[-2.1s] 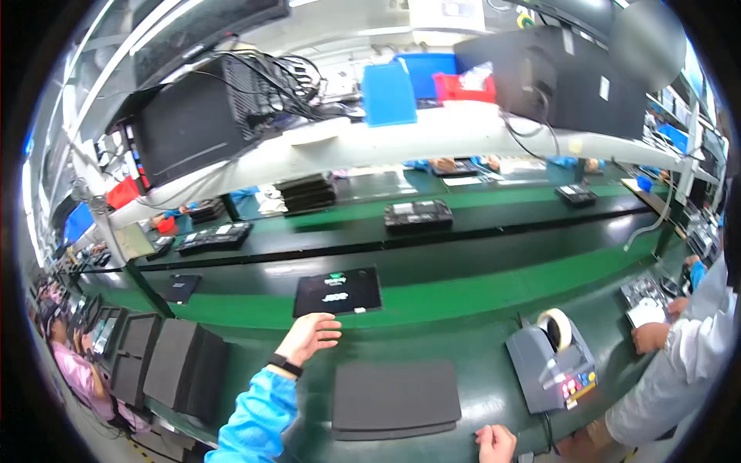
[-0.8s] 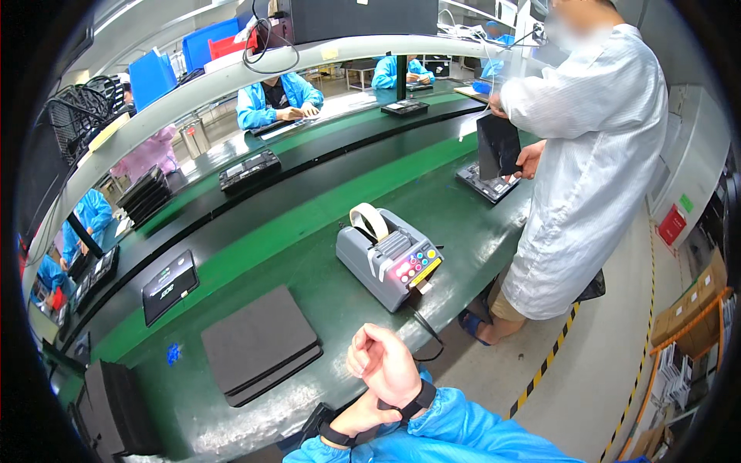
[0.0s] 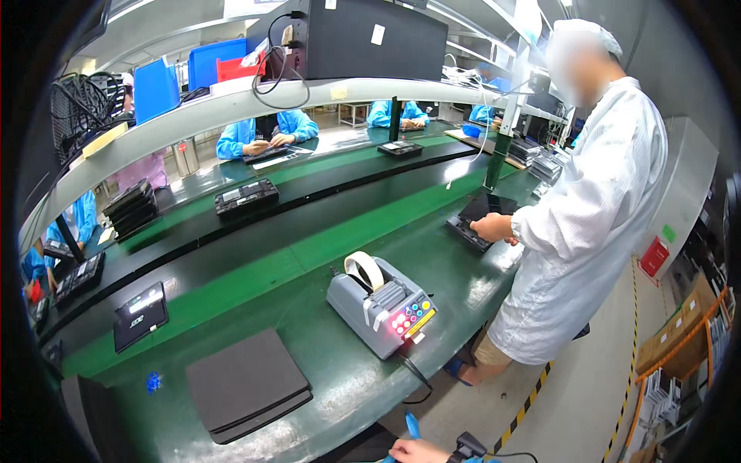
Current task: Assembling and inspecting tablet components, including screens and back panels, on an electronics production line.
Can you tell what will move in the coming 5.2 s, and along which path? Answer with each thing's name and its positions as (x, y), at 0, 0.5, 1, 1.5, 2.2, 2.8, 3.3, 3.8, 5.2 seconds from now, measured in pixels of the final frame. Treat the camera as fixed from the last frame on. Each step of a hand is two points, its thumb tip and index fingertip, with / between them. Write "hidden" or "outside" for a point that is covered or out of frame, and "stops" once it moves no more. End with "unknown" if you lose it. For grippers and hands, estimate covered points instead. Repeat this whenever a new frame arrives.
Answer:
right hand: (387, 454)/(390, 458) (386, 425)/(388, 421) (403, 411)/(405, 409) (411, 409)/(412, 407) (419, 415)/(420, 414) (424, 409)/(426, 408) (418, 411)/(419, 412) (456, 434)/(457, 435) (464, 447)/(465, 449)

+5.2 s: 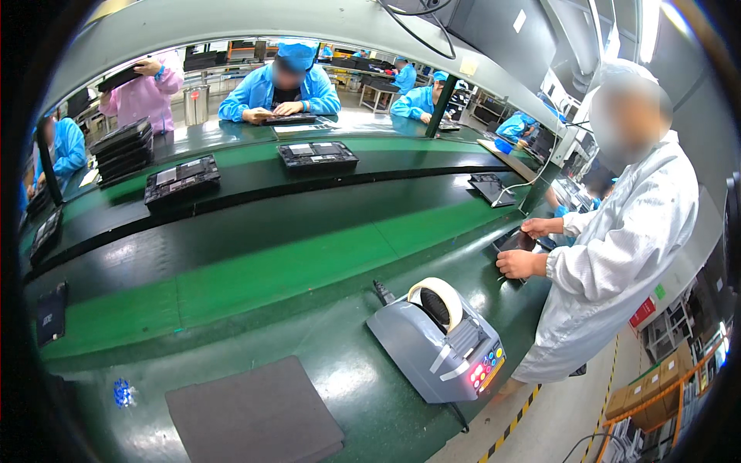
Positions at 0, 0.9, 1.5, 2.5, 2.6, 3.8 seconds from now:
small bunch of dark grey foam sheets: (252, 417) (252, 417) (252, 417) (252, 417) (252, 417) (237, 404)
right hand: outside outside outside outside outside (294, 405)/(299, 365)

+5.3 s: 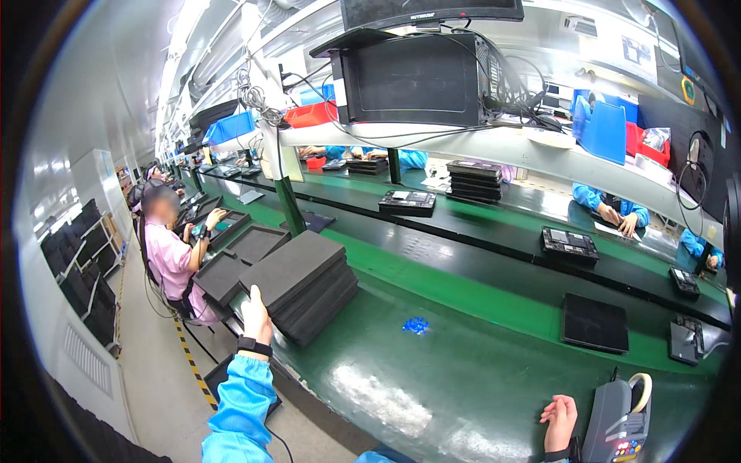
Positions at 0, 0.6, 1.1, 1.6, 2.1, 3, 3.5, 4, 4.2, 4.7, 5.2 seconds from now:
single dark grey foam sheet: (595, 328) (595, 328) (595, 328) (595, 328) (549, 320) (281, 251) (287, 259) (282, 262) (283, 257) (346, 224) (384, 205)
tall stack of dark foam sheets: (310, 299) (310, 299) (310, 299) (310, 299) (310, 299) (310, 299) (310, 299) (303, 288) (301, 280) (356, 248) (384, 232)
left hand: (253, 287)/(263, 291) (330, 326)/(331, 314) (477, 369)/(478, 369) (501, 362)/(497, 355) (531, 320)/(512, 318) (237, 284)/(238, 281) (257, 282)/(250, 281) (307, 346)/(285, 321) (301, 332)/(272, 318) (338, 290)/(328, 279) (358, 273)/(347, 257)

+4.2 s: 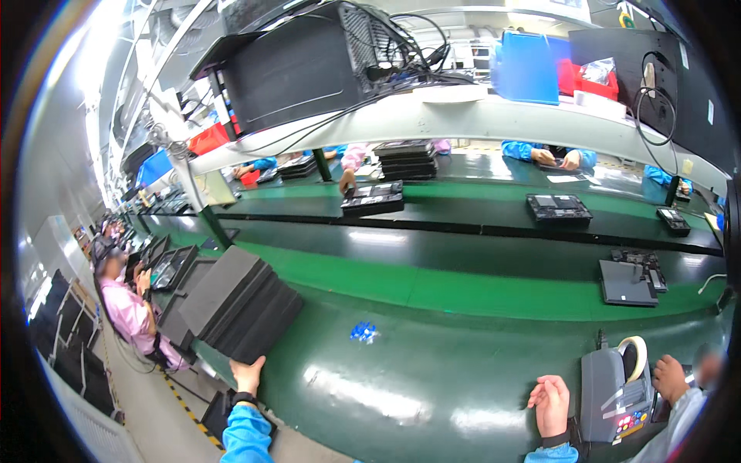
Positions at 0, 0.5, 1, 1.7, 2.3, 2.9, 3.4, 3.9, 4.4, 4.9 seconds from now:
single dark grey foam sheet: (220, 291) (280, 235) (317, 204) hidden hidden hidden hidden hidden hidden hidden
tall stack of dark foam sheets: (245, 308) (292, 261) (319, 237) (325, 232) stops
left hand: (261, 359)/(231, 352) (285, 308)/(274, 299) (302, 285)/(288, 271) (313, 288)/(298, 269) (467, 448)/(495, 431) outside (494, 436)/(522, 429) outside unknown
right hand: (550, 380)/(542, 380) (555, 380)/(548, 379) (556, 380)/(547, 380) (524, 383)/(520, 381) (504, 364)/(502, 364) (502, 369)/(499, 368) (502, 370)/(499, 368) (499, 367)/(498, 363) (498, 349)/(498, 353) (492, 347)/(493, 352)

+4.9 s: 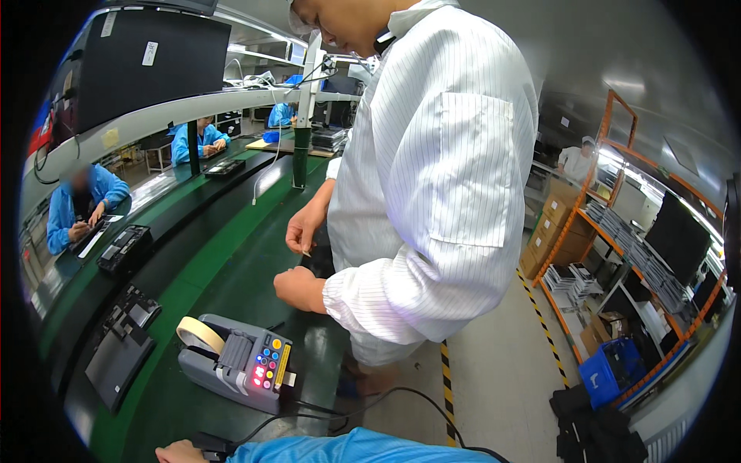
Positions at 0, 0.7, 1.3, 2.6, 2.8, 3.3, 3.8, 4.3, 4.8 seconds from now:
tablet screen panel with silver back: (118, 363) (118, 363) (118, 363) (104, 403) (106, 436) outside outside stops
tablet back housing with circuit board: (131, 317) (131, 317) (131, 317) (107, 368) (105, 396) outside outside stops
right hand: (164, 460)/(170, 461) (165, 462)/(172, 462) outside (128, 341)/(131, 349) (132, 370)/(133, 379) (197, 430)/(204, 440) outside outside outside

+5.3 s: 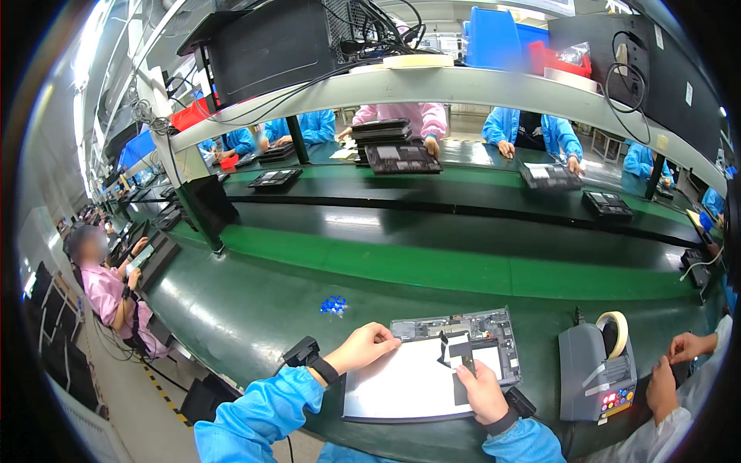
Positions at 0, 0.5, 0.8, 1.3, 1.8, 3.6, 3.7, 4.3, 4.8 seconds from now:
tablet screen panel with silver back: (408, 380) (400, 377) (406, 376) (402, 381) (361, 362) (450, 372) (454, 372) (485, 354) (497, 342)
clear protective film with blue tab: (397, 341) (341, 297) (337, 305) hidden hidden hidden hidden hidden hidden
left hand: (397, 342)/(389, 341) (343, 296)/(337, 297) (338, 301)/(332, 297) (307, 323)/(310, 322) (367, 291)/(385, 305) (404, 345)/(390, 350) (401, 344)/(390, 343) (407, 320)/(399, 311) (394, 328)/(384, 319)
right hand: (460, 369)/(454, 368) (459, 369)/(454, 366) (461, 367)/(455, 365) (457, 369)/(449, 369) (404, 391)/(387, 401) (524, 326)/(527, 326) (528, 324)/(532, 323) (538, 383)/(550, 376) (603, 425)/(596, 427)

